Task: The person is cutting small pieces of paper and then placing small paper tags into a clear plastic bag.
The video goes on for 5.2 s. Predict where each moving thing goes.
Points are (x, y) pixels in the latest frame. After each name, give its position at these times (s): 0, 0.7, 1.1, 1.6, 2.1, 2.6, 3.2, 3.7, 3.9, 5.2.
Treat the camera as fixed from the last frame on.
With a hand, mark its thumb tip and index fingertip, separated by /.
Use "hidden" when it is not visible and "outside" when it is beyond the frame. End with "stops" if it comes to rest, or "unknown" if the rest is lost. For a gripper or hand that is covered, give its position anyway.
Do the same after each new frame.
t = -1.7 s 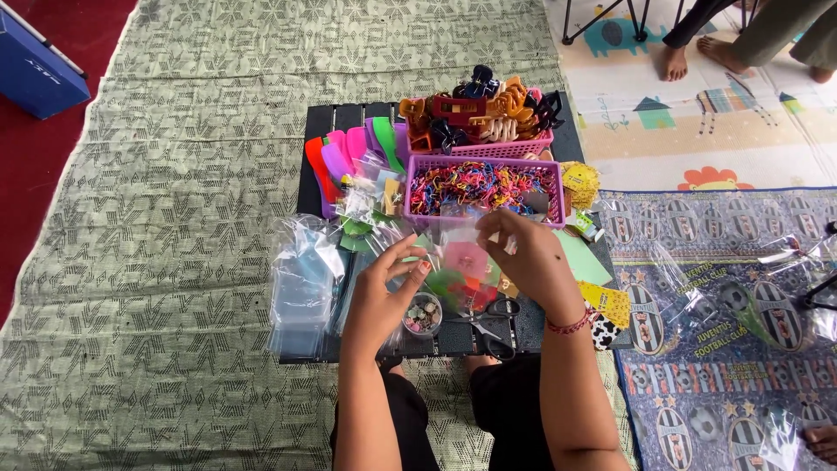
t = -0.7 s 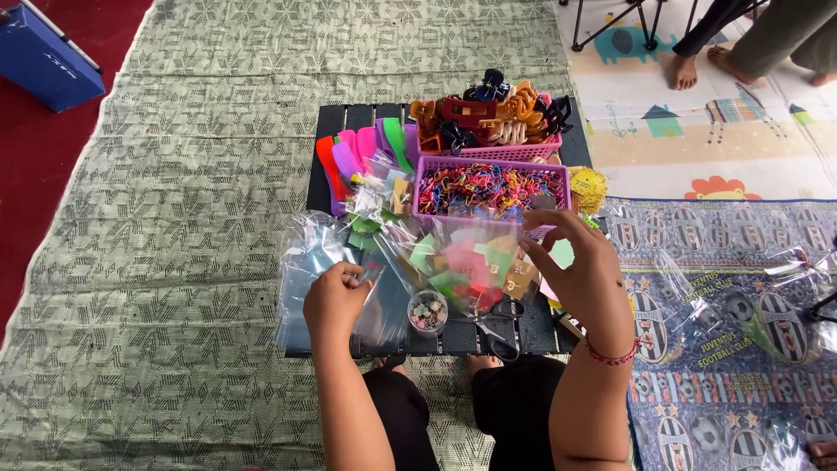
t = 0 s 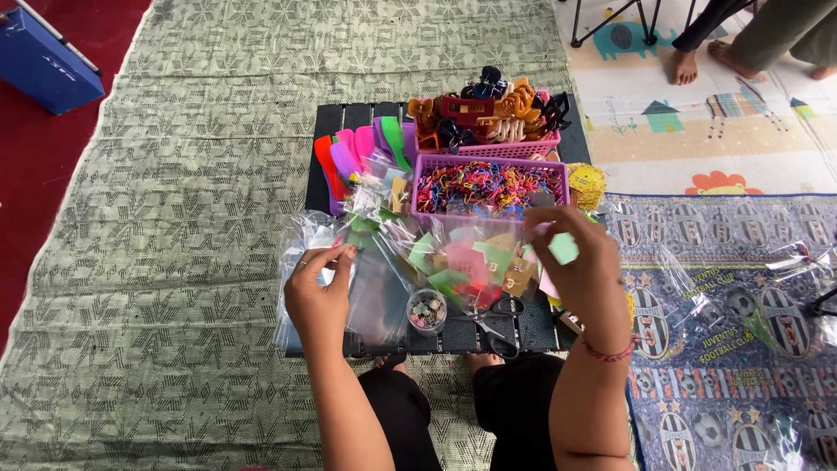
pink paper card: hidden (552, 280) (571, 246) (422, 272) (388, 255) (414, 250) (451, 256) (448, 255) (445, 255) (442, 247)
left hand: (351, 255)/(350, 250) (353, 255)/(312, 227) (353, 245)/(329, 219) (417, 281)/(419, 272) (375, 268)/(379, 256) (403, 261)/(406, 251) (436, 261)/(437, 251) (432, 261)/(434, 250) (429, 260)/(432, 250) (442, 275)/(446, 255)
right hand: (530, 233)/(525, 216) (560, 264)/(562, 259) (596, 242)/(585, 233) (455, 288)/(448, 276) (398, 340)/(436, 329) (399, 342)/(424, 318) (411, 338)/(421, 320) (415, 343)/(421, 330) (421, 342)/(424, 330) (453, 270)/(449, 257)

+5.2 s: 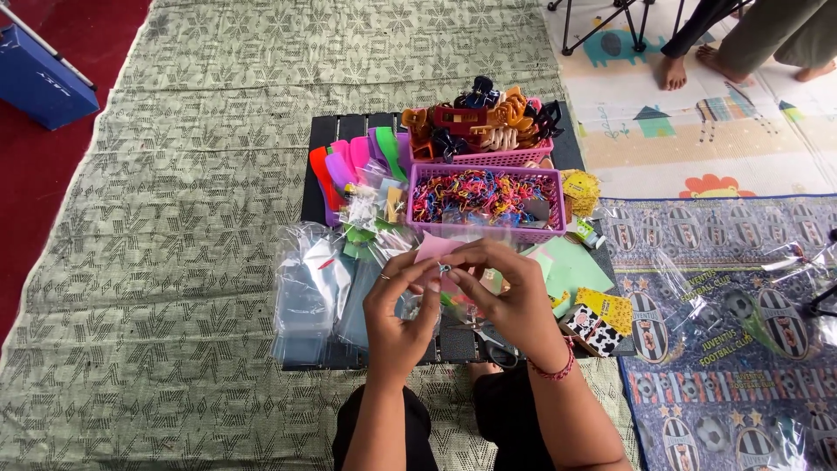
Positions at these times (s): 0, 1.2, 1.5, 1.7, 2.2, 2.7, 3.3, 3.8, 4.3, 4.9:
pink paper card: (437, 251) (443, 262) (439, 257) (432, 267) (435, 267) (448, 261) stops
left hand: (437, 279)/(441, 260) (442, 293)/(438, 273) (438, 292)/(436, 268) (435, 290)/(411, 252) (430, 284)/(433, 267) (435, 288)/(439, 265) (436, 288)/(442, 268) (438, 291)/(443, 269) (442, 291)/(446, 263) (433, 293)/(451, 280)
right hand: (448, 274)/(443, 262) (458, 298)/(448, 270) (457, 293)/(451, 266) (457, 290)/(450, 265) (453, 287)/(453, 268) stops

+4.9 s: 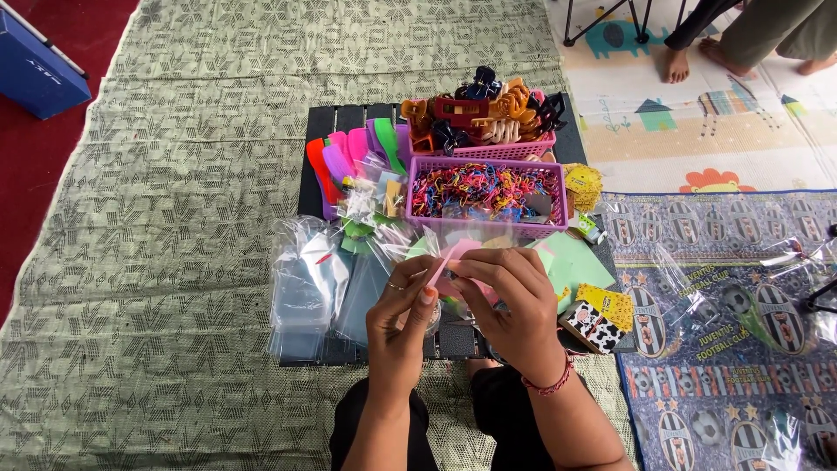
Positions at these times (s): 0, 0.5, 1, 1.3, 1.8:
pink paper card: (454, 260) (433, 262) (367, 247) (372, 246) (378, 247)
small blue flower earring: (447, 272) (428, 270) (362, 252) (367, 250) (372, 251)
left hand: (435, 292)/(453, 279) (417, 279)/(423, 258) (359, 265)/(366, 245) (359, 262)/(368, 245) (364, 264)/(373, 245)
right hand: (452, 286)/(455, 266) (444, 281)/(448, 261) (393, 342)/(432, 337) (398, 330)/(435, 334) (400, 332)/(438, 338)

